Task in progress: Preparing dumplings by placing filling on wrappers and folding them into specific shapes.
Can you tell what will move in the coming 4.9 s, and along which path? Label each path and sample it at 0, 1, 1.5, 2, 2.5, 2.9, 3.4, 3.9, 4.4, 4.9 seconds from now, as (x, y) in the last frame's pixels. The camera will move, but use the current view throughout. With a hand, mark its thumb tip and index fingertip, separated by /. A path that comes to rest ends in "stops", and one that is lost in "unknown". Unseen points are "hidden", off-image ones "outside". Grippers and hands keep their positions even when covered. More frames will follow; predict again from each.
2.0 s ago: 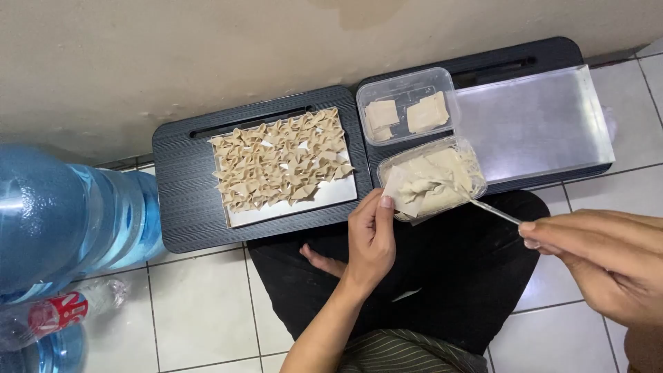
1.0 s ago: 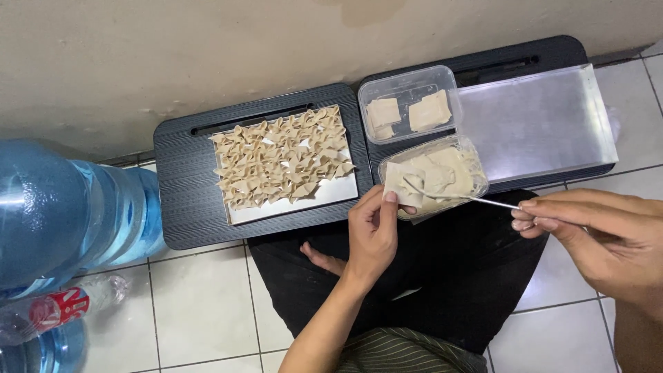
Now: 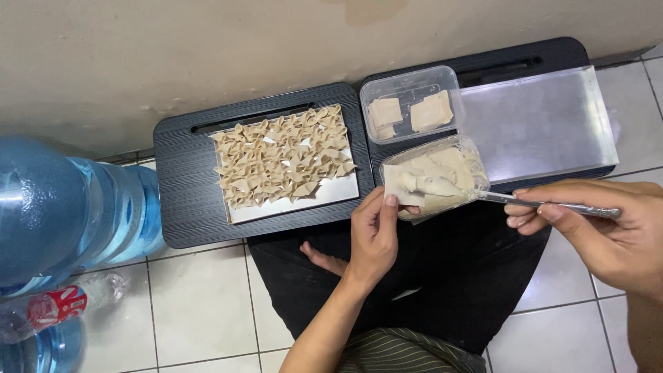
metal fork: (508, 199) (499, 215) (510, 199) (506, 198) (521, 191) (533, 178) (543, 174) (527, 178) (521, 189) (515, 211)
right hand: (548, 211)/(528, 193) (534, 239)/(525, 213) (542, 205)/(530, 195) (549, 206)/(531, 202) (566, 195)/(546, 189) (599, 172)/(567, 164) (626, 170)/(590, 157) (572, 178)/(543, 169) (570, 187)/(538, 175) (554, 230)/(524, 229)

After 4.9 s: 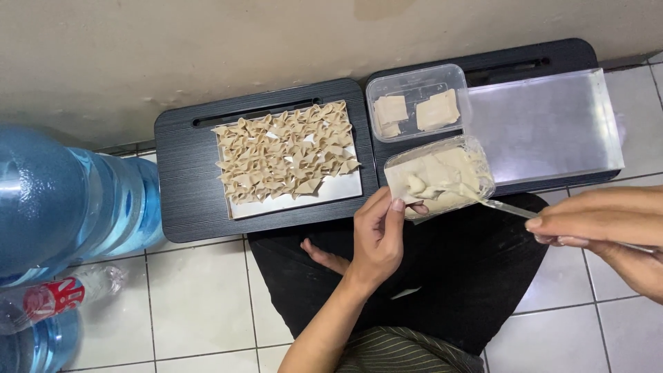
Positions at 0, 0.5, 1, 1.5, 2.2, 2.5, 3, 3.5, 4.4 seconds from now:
metal fork: (523, 213) (528, 209) (510, 205) (527, 198) (516, 214) (521, 211) (515, 203) (528, 192) (539, 186)
left hand: (401, 202)/(424, 211) (405, 204)/(424, 200) (408, 206)/(426, 204) (407, 204)/(428, 207) (398, 200)/(399, 226) (397, 197)/(403, 218) (398, 193)/(403, 213) (401, 192)/(420, 207) (402, 188)/(419, 205)
right hand: (562, 234)/(532, 232) (584, 237)/(554, 224) (570, 217)/(541, 206) (561, 205)/(542, 210) (565, 246)/(531, 230) (560, 237)/(536, 227) (565, 222)/(548, 209) (584, 201)/(557, 194) (611, 188)/(576, 183)

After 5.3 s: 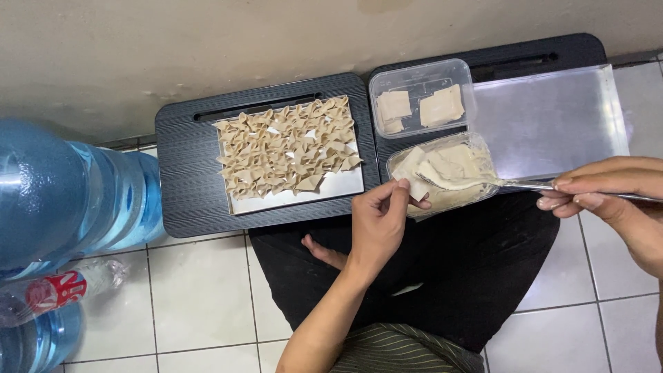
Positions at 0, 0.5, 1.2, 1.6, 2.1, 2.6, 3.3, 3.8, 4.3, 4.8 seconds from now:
metal fork: (534, 185) (543, 184) (546, 187) (544, 189) (537, 192) (523, 194) (526, 194) (533, 200) (539, 200) (545, 198)
left hand: (405, 183)/(423, 202) (403, 185)/(418, 203) (402, 188)/(419, 203) (402, 189)/(417, 206) (399, 192)/(413, 211) (392, 190)/(410, 205) (394, 192)/(412, 206) (391, 190)/(409, 202) (392, 190)/(410, 205) (392, 190)/(400, 212)
right hand: (586, 190)/(561, 192) (609, 185)/(577, 179) (615, 191)/(582, 185) (622, 191)/(588, 183) (614, 194)/(581, 186) (589, 195)/(560, 192) (597, 193)/(564, 188) (606, 199)/(578, 194) (614, 201)/(580, 199) (619, 196)/(594, 198)

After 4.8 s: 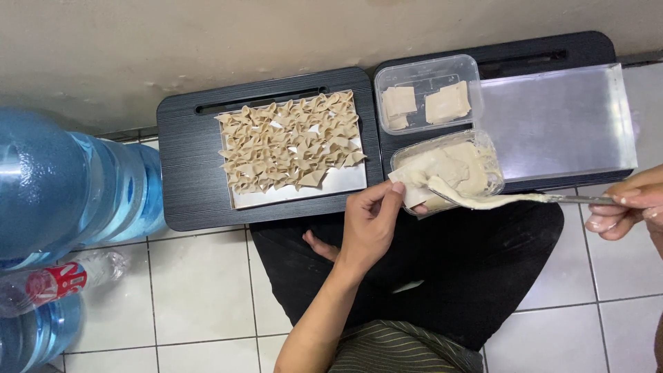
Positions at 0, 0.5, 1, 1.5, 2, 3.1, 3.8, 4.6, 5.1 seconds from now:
metal fork: (554, 199) (561, 194) (563, 186) (565, 184) (555, 181) (493, 190) stops
square dumpling wrapper: (416, 180) (417, 181) (416, 180) (425, 182) (426, 187) (409, 195) (434, 200) (441, 206) (438, 207)
left hand: (399, 189)/(406, 210) (399, 188)/(407, 210) (396, 188)/(402, 213) (402, 187)/(418, 203) (404, 191)/(423, 199) (384, 197)/(405, 205) (413, 212)/(426, 209) (418, 223)/(425, 207) (426, 222)/(422, 192)
right hand: (632, 198)/(605, 200) (631, 182)/(610, 209) (632, 173)/(614, 197) (639, 168)/(643, 199) (655, 175)/(627, 172) (521, 204)/(503, 194) (442, 223)/(455, 193) (459, 221)/(462, 199) (457, 220)/(460, 201)

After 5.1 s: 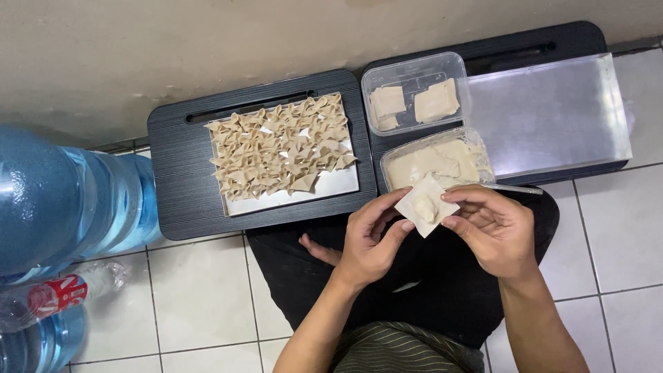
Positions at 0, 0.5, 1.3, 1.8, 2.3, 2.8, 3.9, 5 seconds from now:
square dumpling wrapper: (427, 206) (425, 209) (425, 210) (424, 210) (422, 212) (421, 214) (422, 223) (425, 231)
left hand: (415, 222)/(409, 192) (418, 224)/(408, 191) (420, 225)/(410, 195) (418, 223)/(409, 198) (418, 225)/(410, 203) (418, 224)/(412, 204) (417, 228)/(397, 198) (416, 235)/(416, 222)
right hand: (446, 219)/(449, 199) (442, 218)/(446, 198) (442, 218)/(453, 199) (440, 217)/(452, 199) (437, 216)/(447, 199) (433, 219)/(442, 201) (439, 225)/(441, 213) (442, 227)/(449, 224)

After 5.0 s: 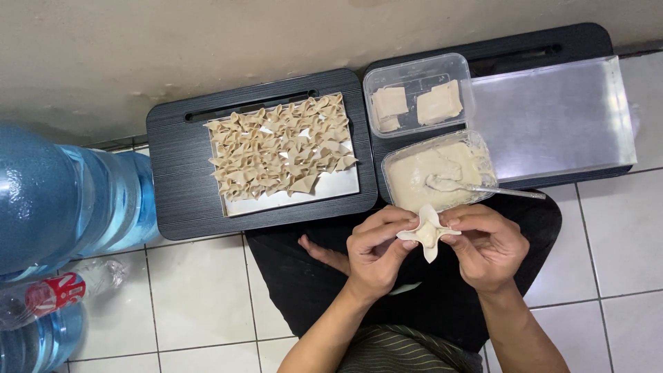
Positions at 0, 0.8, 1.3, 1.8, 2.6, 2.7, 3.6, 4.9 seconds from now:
square dumpling wrapper: (428, 233) (425, 235) (422, 235) (422, 239) (422, 244) (422, 245) (424, 248) (420, 242)
left hand: (419, 237)/(419, 224) (419, 236)/(418, 228) (416, 236)/(413, 229) (419, 240)/(414, 230) (419, 243)/(416, 237) (418, 243)/(416, 238) (419, 248)/(416, 241) (416, 243)/(410, 223)
right hand: (445, 229)/(452, 226) (445, 234)/(449, 226) (432, 241)/(444, 227) (439, 240)/(448, 226) (434, 241)/(444, 231) stops

